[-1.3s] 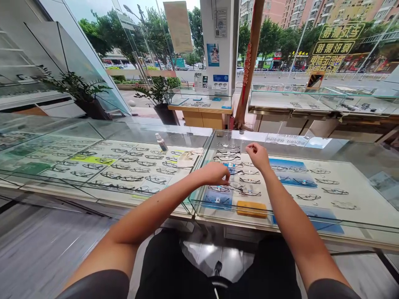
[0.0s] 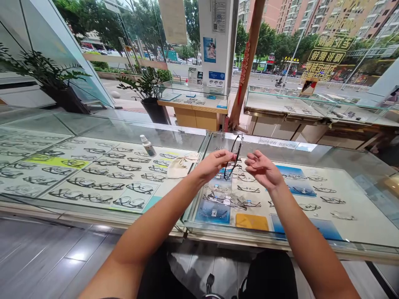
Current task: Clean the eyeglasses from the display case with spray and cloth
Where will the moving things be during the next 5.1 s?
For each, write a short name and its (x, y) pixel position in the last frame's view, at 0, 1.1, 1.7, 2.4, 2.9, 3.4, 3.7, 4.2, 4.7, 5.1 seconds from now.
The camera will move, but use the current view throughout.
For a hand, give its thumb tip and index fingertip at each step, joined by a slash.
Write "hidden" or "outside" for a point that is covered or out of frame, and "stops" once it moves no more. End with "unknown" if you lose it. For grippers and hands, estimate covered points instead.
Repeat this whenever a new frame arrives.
right hand: (254, 168)/(260, 158) (246, 167)/(247, 172) (241, 165)/(241, 167) (240, 166)/(240, 166) (239, 167)/(239, 167) (240, 164)/(240, 164) (240, 164)/(240, 165) (239, 165)/(242, 167) (250, 162)/(252, 160) (246, 164)/(251, 159)

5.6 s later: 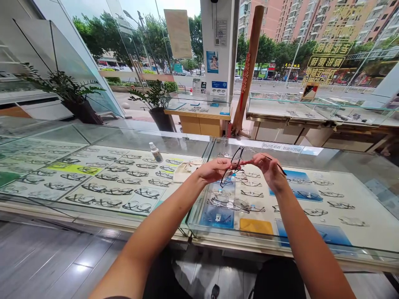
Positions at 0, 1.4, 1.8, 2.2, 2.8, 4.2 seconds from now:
black thin-framed eyeglasses: (236, 164) (232, 159) (234, 158) (244, 163) (243, 164) (260, 156)
small spray bottle with white cap: (155, 153) (155, 153) (155, 153) (155, 153) (155, 153) (195, 141)
left hand: (231, 166)/(228, 169) (232, 159)/(227, 164) (232, 159)/(229, 164) (239, 170)/(238, 173) (238, 166)/(246, 169) (203, 140)/(203, 142)
right hand: (273, 162)/(256, 165) (252, 164)/(260, 160) (249, 165)/(251, 161) (235, 174)/(234, 164) (236, 172)/(233, 160) (256, 157)/(249, 160)

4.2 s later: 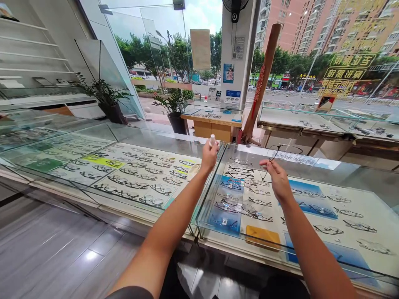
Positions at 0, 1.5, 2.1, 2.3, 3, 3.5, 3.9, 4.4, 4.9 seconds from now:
black thin-framed eyeglasses: (272, 162) (259, 170) (262, 168) (260, 168) (250, 176) (258, 170) stops
small spray bottle with white cap: (212, 144) (236, 169) (243, 177) (242, 177) (232, 168) (219, 152) (192, 149) stops
beige cleaning cloth: (193, 171) (193, 171) (193, 171) (193, 171) (193, 171) (193, 171) (193, 171) (193, 171) (201, 174)
left hand: (218, 144)/(217, 145) (249, 167)/(238, 177) (257, 179)/(242, 185) (255, 179)/(242, 184) (244, 165)/(232, 173) (227, 148)/(222, 158) (198, 152)/(196, 148) (198, 150)/(188, 144) (208, 167)/(210, 164)
right hand: (268, 163)/(260, 165) (256, 170)/(252, 180) (259, 167)/(254, 175) (258, 168)/(254, 176) (249, 176)/(245, 186) (256, 170)/(252, 179) (258, 168)/(255, 175) stops

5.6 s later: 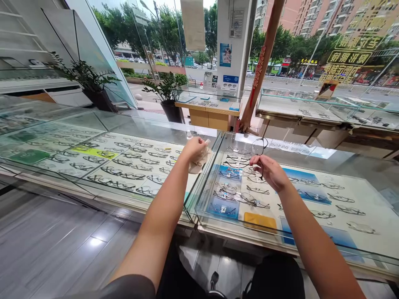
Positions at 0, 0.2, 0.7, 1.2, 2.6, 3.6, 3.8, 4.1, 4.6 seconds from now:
black thin-framed eyeglasses: (261, 159) (262, 158) (258, 159) (257, 158) (255, 160) (251, 161) (252, 160) (249, 165) (252, 161)
beige cleaning cloth: (199, 157) (205, 150) (249, 153) (253, 149) (249, 149) (246, 151) (249, 149) (247, 154) (248, 154)
left hand: (206, 147)/(204, 147) (205, 133)/(204, 135) (240, 140)/(233, 142) (248, 153)/(244, 153) (255, 157)/(250, 155) (248, 146)/(243, 156) (251, 156)/(249, 152) (249, 148)/(244, 156) (254, 158)/(249, 152)
right hand: (259, 156)/(255, 164) (260, 156)/(255, 164) (256, 159)/(250, 168) (255, 159)/(248, 167) (253, 162)/(248, 174) (249, 164)/(245, 175) (252, 161)/(247, 172) (246, 167)/(241, 175) (250, 163)/(245, 170)

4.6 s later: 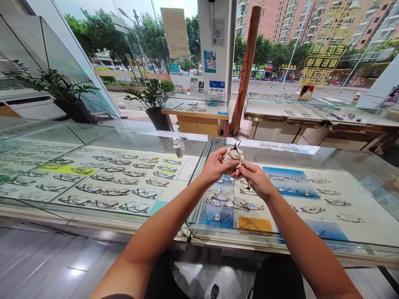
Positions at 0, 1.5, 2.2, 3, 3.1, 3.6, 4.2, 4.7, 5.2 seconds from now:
black thin-framed eyeglasses: (240, 165) (248, 160) (249, 161) (249, 160) (249, 159) (251, 156) (250, 157) (249, 158) (247, 160)
beige cleaning cloth: (234, 160) (234, 167) (240, 174) (240, 177) (241, 177) (241, 179) (242, 179) (239, 179) (236, 182)
left hand: (242, 163)/(237, 157) (233, 150)/(235, 157) (244, 161)/(243, 173) (245, 160)/(245, 173) (247, 163)/(245, 174) (251, 170)/(247, 167) (251, 169)/(250, 163) (247, 163)/(251, 162) (244, 161)/(241, 169)
right hand: (238, 167)/(235, 175) (246, 161)/(242, 169) (250, 157)/(247, 162) (251, 157)/(247, 162) (251, 157)/(247, 162) (253, 156)/(248, 160) (250, 157)/(245, 160) (251, 157)/(244, 157) (247, 159)/(246, 158)

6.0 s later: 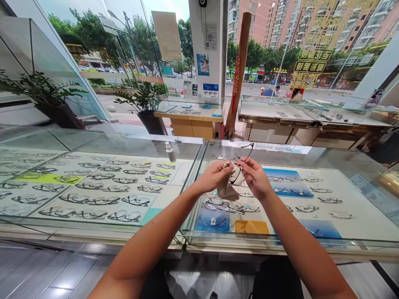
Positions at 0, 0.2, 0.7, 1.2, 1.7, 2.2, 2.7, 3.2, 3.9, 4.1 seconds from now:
black thin-framed eyeglasses: (240, 164) (241, 162) (240, 162) (237, 164) (253, 159) (254, 157) (252, 144) (254, 132) (253, 137) (252, 123)
beige cleaning cloth: (227, 184) (230, 183) (227, 185) (225, 188) (203, 165) (188, 181) hidden hidden hidden hidden
left hand: (236, 167)/(232, 176) (240, 174)/(238, 173) (237, 168)/(234, 176) (236, 162)/(231, 176) (203, 140)/(206, 152) (199, 159)/(199, 161) (229, 148)/(230, 119) (244, 141)/(244, 108) (243, 145)/(242, 120) (239, 136)/(231, 109)
right hand: (241, 164)/(241, 162) (242, 163)/(241, 161) (242, 163)/(242, 162) (240, 165)/(240, 162) (258, 156)/(257, 157) (255, 157)/(254, 159) (253, 146)/(252, 151) (254, 131)/(256, 138) (257, 134)/(256, 141) (270, 117)/(266, 115)

